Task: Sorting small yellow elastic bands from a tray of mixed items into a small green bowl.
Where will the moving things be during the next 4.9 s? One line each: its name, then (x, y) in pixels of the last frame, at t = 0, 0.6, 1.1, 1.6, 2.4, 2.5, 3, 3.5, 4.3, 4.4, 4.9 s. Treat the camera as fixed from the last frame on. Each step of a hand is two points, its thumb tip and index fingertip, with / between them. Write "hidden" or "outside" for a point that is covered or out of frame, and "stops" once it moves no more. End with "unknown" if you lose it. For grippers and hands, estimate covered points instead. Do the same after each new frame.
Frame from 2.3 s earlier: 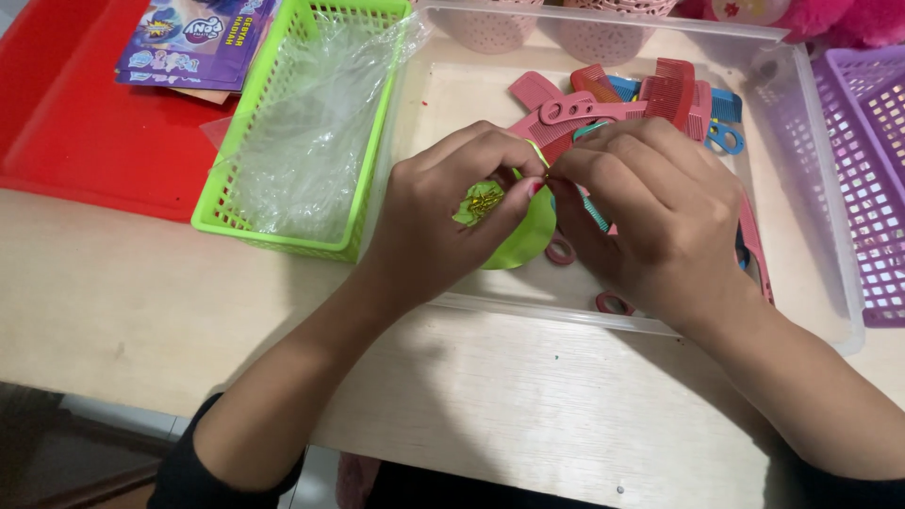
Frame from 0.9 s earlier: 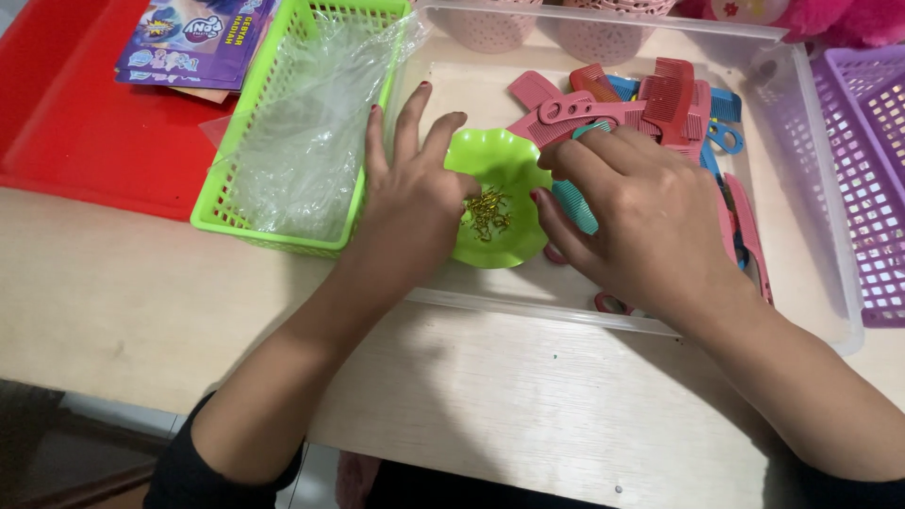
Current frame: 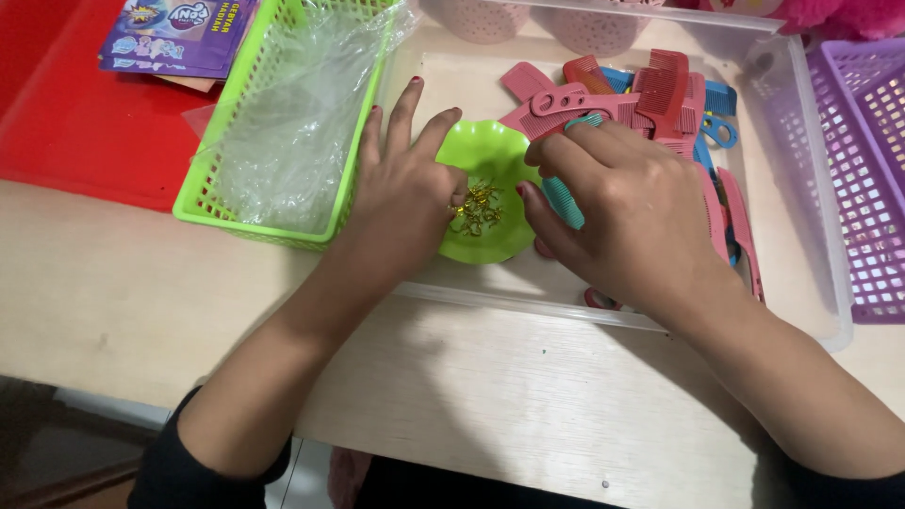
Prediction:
small gold safety pin: hidden hidden hidden (504, 186) (523, 187) (524, 187) (534, 185) (536, 191) (515, 182) (519, 187) (511, 179)
left hand: (446, 199)/(452, 218) (459, 202)/(453, 218) (465, 193)/(452, 220) (496, 175)/(499, 181) (511, 190)/(516, 178) (510, 188)/(515, 176) (467, 173)/(465, 160) (530, 208)/(526, 187) (520, 194)/(480, 185) (523, 199)/(480, 187) (499, 183)/(472, 171)
right hand: (529, 181)/(543, 168) (526, 189)/(540, 174) (523, 195)/(535, 177) (533, 189)/(541, 181) (541, 197)/(544, 197) (540, 192)/(549, 192) (545, 195)/(555, 190) (546, 178)/(558, 183) (529, 183)/(527, 175) (536, 184)/(534, 188) (538, 191)/(526, 180)

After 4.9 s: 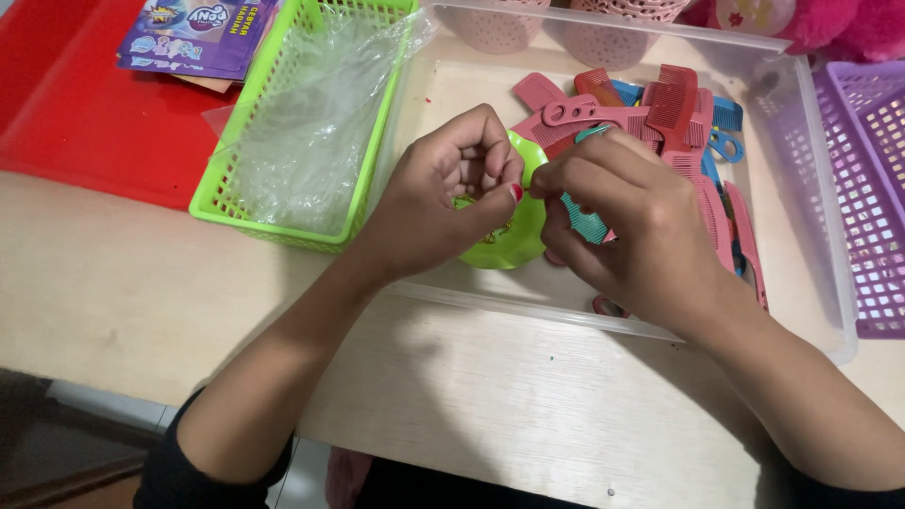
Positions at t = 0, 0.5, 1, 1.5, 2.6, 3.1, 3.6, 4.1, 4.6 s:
small gold safety pin: (525, 189) (541, 181) (541, 178) (546, 198) (541, 187) (541, 178) hidden hidden hidden
left hand: (513, 192)/(488, 180) (530, 179)/(532, 172) (537, 177)/(536, 181) (538, 197)/(540, 198) (526, 177)/(524, 188) (524, 167)/(522, 177) (476, 185)/(466, 209) (462, 209)/(492, 213) (481, 246)/(502, 226)
right hand: (550, 201)/(540, 191) (562, 184)/(558, 187) (538, 185)/(558, 179) (552, 199)/(572, 221) (551, 184)/(555, 187) (547, 180)/(558, 176) (557, 176)/(565, 170) (555, 178)/(566, 175) (545, 185)/(555, 184)

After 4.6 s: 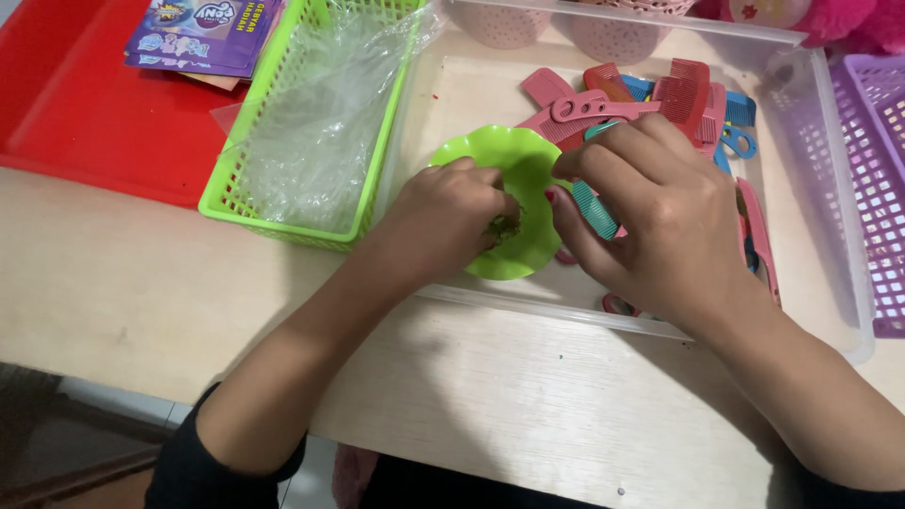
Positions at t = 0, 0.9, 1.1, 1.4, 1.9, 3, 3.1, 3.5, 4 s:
small gold safety pin: hidden hidden hidden (529, 183) (531, 198) (545, 208) stops
left hand: (489, 241)/(510, 221) (473, 217)/(476, 219) (493, 210)/(501, 212) (518, 185)/(529, 186) (527, 206)/(539, 189) (507, 204)/(519, 208) (508, 204)/(518, 205) (509, 200)/(521, 203) (505, 179)/(528, 179)
right hand: (557, 179)/(566, 177) (557, 184)/(563, 182) (580, 162)/(582, 169) (574, 188)/(554, 169) (547, 190)/(541, 187) (560, 202)/(556, 195) stops

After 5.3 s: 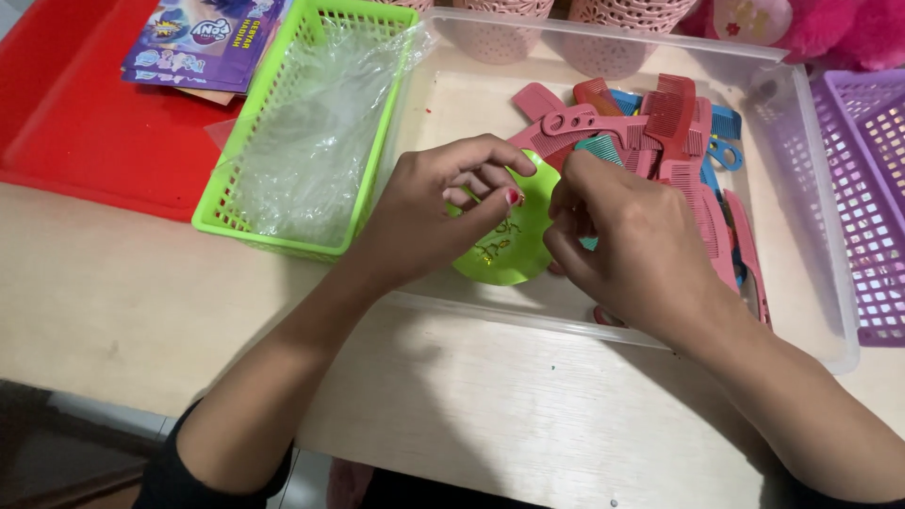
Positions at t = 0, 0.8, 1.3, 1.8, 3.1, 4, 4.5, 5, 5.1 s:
left hand: (508, 194)/(532, 179) (516, 197)/(532, 185) (510, 192)/(528, 151) (513, 194)/(532, 150) (512, 198)/(510, 200) (515, 199)/(515, 205) (520, 193)/(514, 205) (527, 210)/(529, 192) (519, 212)/(527, 198)
right hand: (568, 230)/(568, 216) (573, 215)/(558, 206) (550, 194)/(550, 197) (558, 205)/(543, 190) (546, 202)/(540, 202) (555, 215)/(560, 222) (564, 210)/(562, 208) (554, 206)/(550, 209) (556, 211)/(549, 211)

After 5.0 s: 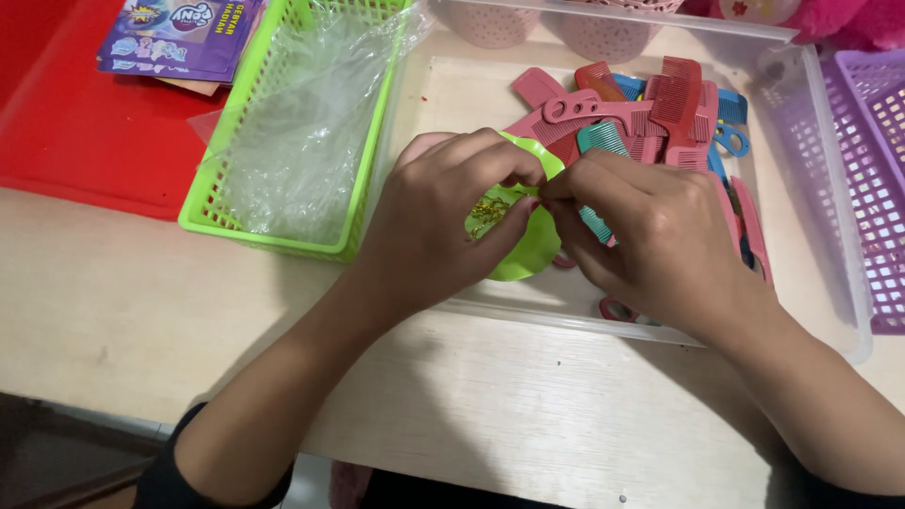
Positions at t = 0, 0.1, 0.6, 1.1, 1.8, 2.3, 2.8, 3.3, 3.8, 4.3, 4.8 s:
small gold safety pin: (539, 195) (537, 195) (519, 178) (482, 200) (549, 202) (544, 195) (541, 196) (534, 185) (547, 191) (546, 199) (552, 182)
left hand: (531, 201)/(534, 183) (523, 203)/(532, 189) (493, 192)/(498, 187) (470, 198)/(487, 188) (537, 204)/(552, 188) (537, 203)/(544, 180) (538, 185)/(527, 187) (531, 187)/(529, 186) (534, 184)/(526, 193) (530, 179)/(524, 199) (530, 180)/(534, 184)
right hand: (559, 197)/(556, 200) (562, 202)/(554, 202) (568, 191)/(551, 177) (566, 202)/(547, 186) (559, 222)/(580, 201) (559, 217)/(568, 200) (559, 207)/(551, 195) (555, 178)/(550, 185) (556, 187)/(570, 203) (556, 203)/(571, 216) (570, 179)/(591, 200)

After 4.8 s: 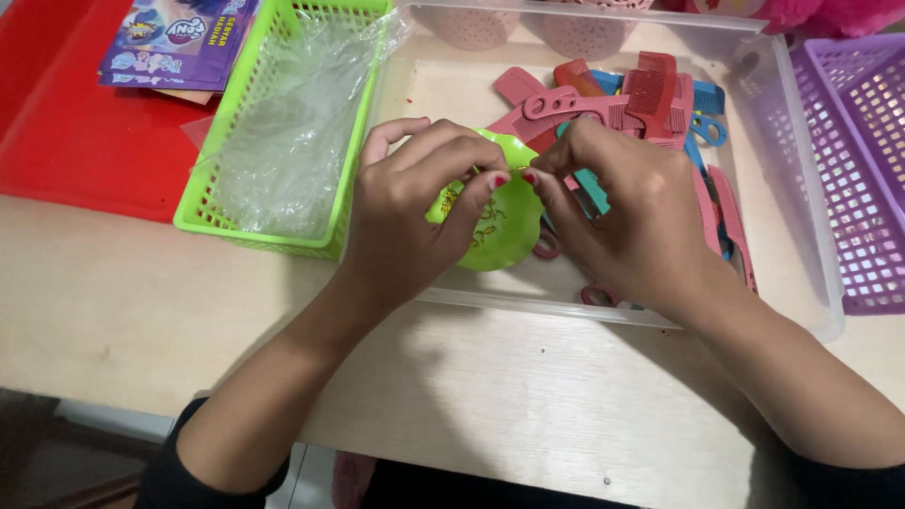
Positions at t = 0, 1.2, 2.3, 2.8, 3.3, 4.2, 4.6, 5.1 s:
small gold safety pin: (516, 170) (515, 216) hidden hidden hidden hidden hidden hidden
small gold safety pin: hidden hidden hidden hidden hidden (514, 181) (492, 182) (509, 173)
left hand: (494, 168)/(499, 172) (443, 159)/(472, 148) (463, 174)/(468, 149) (466, 177)/(473, 151) (458, 179)/(470, 148) (500, 177)/(509, 180) (485, 186)/(472, 161) (499, 185)/(498, 176)
right hand: (535, 167)/(555, 186) (523, 223)/(514, 218) (501, 215)/(514, 202) (493, 214)/(510, 207) (502, 185)/(511, 172) (526, 184)/(534, 188) (503, 191)/(516, 187) (523, 159)/(527, 170)

